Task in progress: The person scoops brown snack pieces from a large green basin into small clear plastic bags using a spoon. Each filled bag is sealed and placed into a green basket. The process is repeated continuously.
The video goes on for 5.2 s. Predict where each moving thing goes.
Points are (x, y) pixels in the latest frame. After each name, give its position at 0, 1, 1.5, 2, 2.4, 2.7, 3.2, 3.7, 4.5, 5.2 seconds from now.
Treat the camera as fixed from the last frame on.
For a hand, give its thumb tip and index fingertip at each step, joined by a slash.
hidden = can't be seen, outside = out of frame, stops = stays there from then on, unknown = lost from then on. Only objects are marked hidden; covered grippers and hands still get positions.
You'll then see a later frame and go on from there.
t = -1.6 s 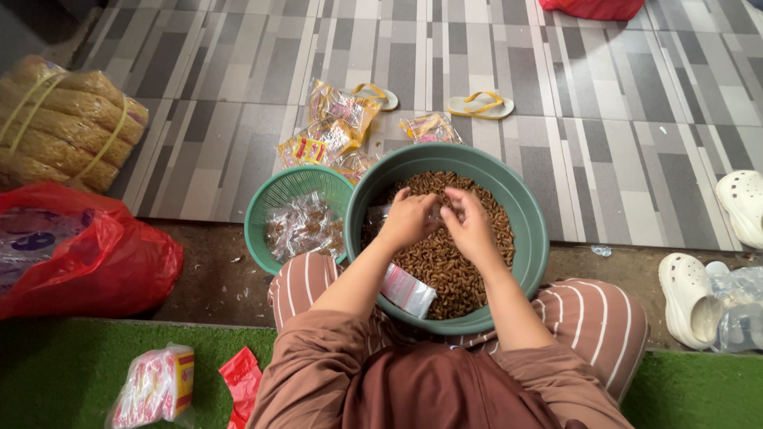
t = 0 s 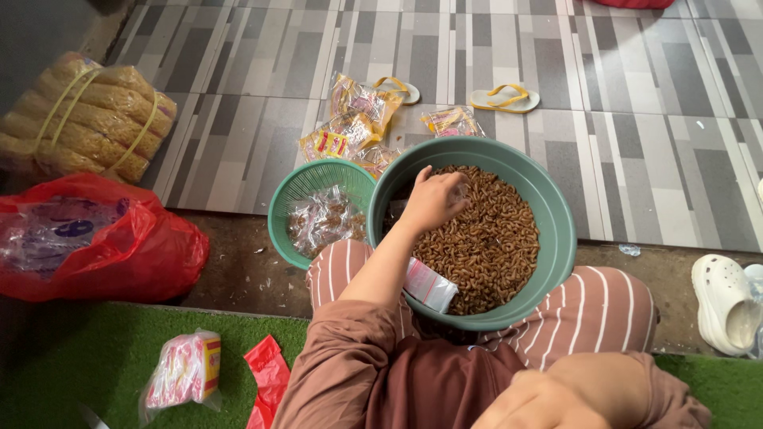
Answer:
metal spoon: hidden hidden hidden (488, 217) (489, 220) (488, 216) (502, 188) (518, 183) (498, 203) (484, 234)
small clear zip bag: (459, 191) (412, 165) (409, 162) (413, 162) (416, 164) (421, 166) (431, 179) (464, 192) (410, 187) (408, 191)
left hand: (466, 204)/(464, 183) (427, 174)/(414, 143) (427, 169)/(410, 138) (431, 169)/(411, 138) (433, 171)/(416, 142) (438, 174)/(425, 150) (443, 190)/(434, 166) (469, 215)/(466, 179) (393, 159)/(428, 124) (395, 162)/(426, 127)
right hand: outside (477, 253)/(471, 234) (470, 228)/(472, 233) (507, 202)/(496, 207) (508, 209)/(491, 213) (515, 204)/(497, 208) (546, 176)/(525, 180) (553, 173)/(533, 179) (510, 185)/(506, 188) (465, 235)/(468, 224)

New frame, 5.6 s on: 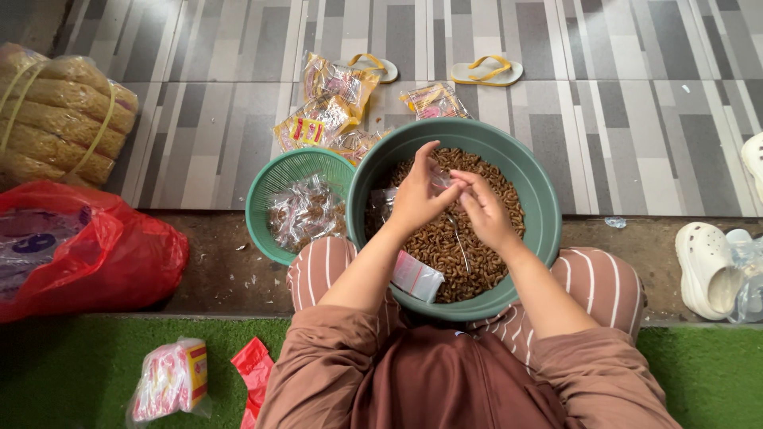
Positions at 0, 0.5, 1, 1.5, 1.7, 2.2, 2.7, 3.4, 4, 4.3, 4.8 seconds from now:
small clear zip bag: (440, 186) (452, 199) (472, 188) (460, 192) (460, 191) (460, 192) (461, 197) (410, 163) hidden hidden hidden
small clear zip bag: hidden hidden hidden hidden hidden hidden hidden hidden hidden (410, 271) (402, 249)
left hand: (461, 189)/(433, 143) (453, 182)/(442, 154) (458, 210)/(462, 195) (452, 181)/(452, 182) (452, 181)/(452, 180) (454, 183)/(453, 182) (461, 192)/(458, 192) (390, 147)/(389, 149) (268, 152)/(262, 148) (314, 142)/(311, 138) (394, 160)/(383, 145)
right hand: (460, 193)/(455, 170) (468, 188)/(465, 182) (496, 176)/(495, 172) (479, 183)/(487, 179) (477, 186)/(481, 178) (473, 188)/(475, 173) (468, 193)/(467, 177) (478, 190)/(483, 169) (420, 268)/(422, 248) (418, 274)/(425, 260) (421, 250)/(422, 249)

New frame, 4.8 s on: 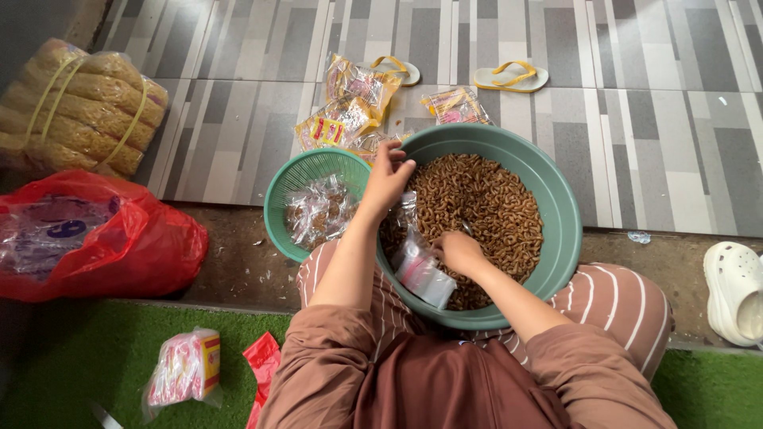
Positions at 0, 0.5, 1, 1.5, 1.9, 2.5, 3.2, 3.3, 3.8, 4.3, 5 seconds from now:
small clear zip bag: (416, 251) (439, 224) (455, 209) (473, 202) (468, 194) (478, 186) (467, 187) (470, 190) (448, 177) (426, 164) (421, 160)
left hand: (411, 162)/(401, 146) (445, 223)/(445, 210) (446, 200)/(440, 183) (465, 208)/(461, 208) (467, 200)/(463, 201) (472, 197)/(470, 197) (478, 210)/(474, 208) (479, 213)/(477, 209) (475, 220)/(496, 186) (450, 169)/(434, 142) (443, 165)/(427, 137)
right hand: (435, 253)/(436, 252) (450, 222)/(450, 222) (454, 217)/(453, 220) (459, 217)/(458, 216) (471, 203)/(470, 211) (482, 198)/(484, 205) (485, 203)/(470, 189) (490, 202)/(473, 188) (473, 214)/(472, 201) (471, 223)/(472, 214) (473, 240)/(472, 234)

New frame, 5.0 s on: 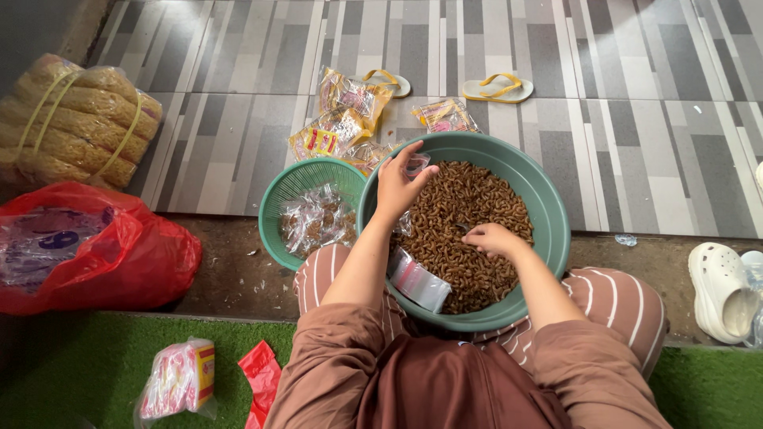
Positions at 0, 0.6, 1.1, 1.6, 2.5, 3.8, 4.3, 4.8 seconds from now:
metal spoon: (471, 241) (482, 209) (472, 216) (487, 200) (485, 188) (475, 209) (505, 169) (510, 171)
small clear zip bag: (416, 166) (417, 166) (422, 164) (425, 168) (443, 187) (411, 187) (444, 186) (442, 185)
left hand: (437, 170)/(422, 143) (438, 171)/(422, 144) (444, 170)/(429, 143) (445, 175)/(431, 148) (463, 201)/(449, 167) (412, 157)/(420, 128) (460, 198)/(444, 145) (458, 199)/(441, 143)
right hand: (466, 244)/(465, 239) (488, 201)/(479, 201) (485, 209)/(472, 209) (510, 197)/(494, 198) (503, 192)/(496, 195) (498, 202)/(487, 204) (538, 166)/(524, 172) (523, 172)/(521, 174)

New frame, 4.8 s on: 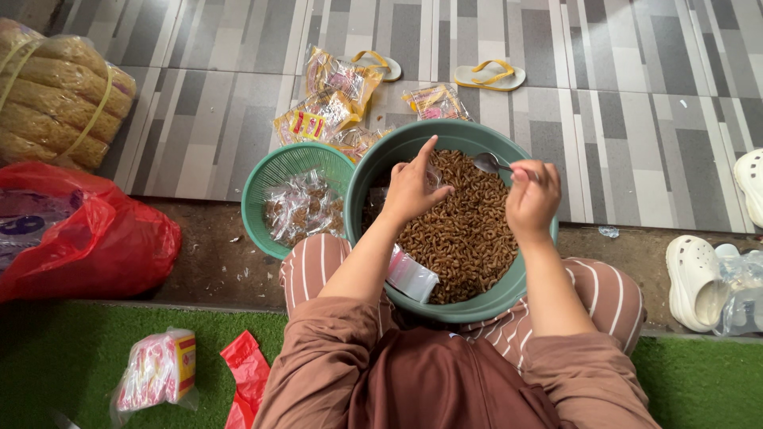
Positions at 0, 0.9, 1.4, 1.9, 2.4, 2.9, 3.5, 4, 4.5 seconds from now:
small clear zip bag: (433, 179) (431, 175) (445, 186) (450, 179) (438, 166) (451, 188) (463, 190) (455, 185) (454, 189)
left hand: (449, 193)/(434, 135) (450, 190)/(430, 132) (453, 200)/(441, 139) (443, 171)/(454, 175) (424, 155)/(439, 153) (446, 171)/(450, 169) (458, 195)/(462, 194) (445, 173)/(446, 174) (450, 178)/(449, 178)
right hand: (515, 167)/(513, 169) (472, 211)/(477, 206) (451, 201)/(453, 188) (464, 177)/(469, 171) (454, 186)/(454, 193) (471, 173)/(466, 172) (474, 173)/(477, 170) (470, 178)/(474, 169) (464, 183)/(465, 167)

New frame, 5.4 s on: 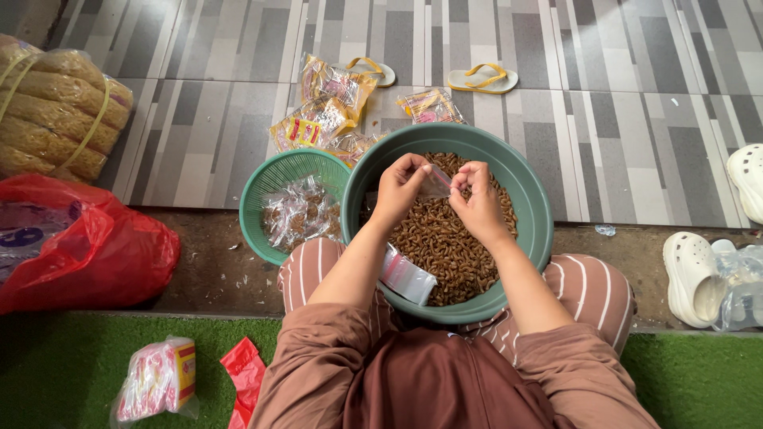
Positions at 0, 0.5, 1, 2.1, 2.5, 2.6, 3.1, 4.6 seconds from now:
small clear zip bag: (435, 182) (342, 146) hidden hidden hidden hidden hidden hidden
small clear zip bag: hidden hidden (402, 268) (436, 201) (448, 183) (451, 184) (442, 196) (439, 178)
left hand: (428, 168)/(429, 170) (325, 137)/(329, 133) (314, 141)/(303, 129) (426, 199)/(427, 194) (424, 181)/(423, 188) (427, 184)/(426, 192) (443, 196)/(437, 200) (454, 206)/(448, 205)
right hand: (453, 190)/(463, 170) (452, 201)/(454, 182) (412, 270)/(417, 256) (454, 195)/(451, 188) (470, 185)/(464, 188) (471, 182)/(465, 184) (437, 213)/(445, 199) (458, 198)/(446, 183)

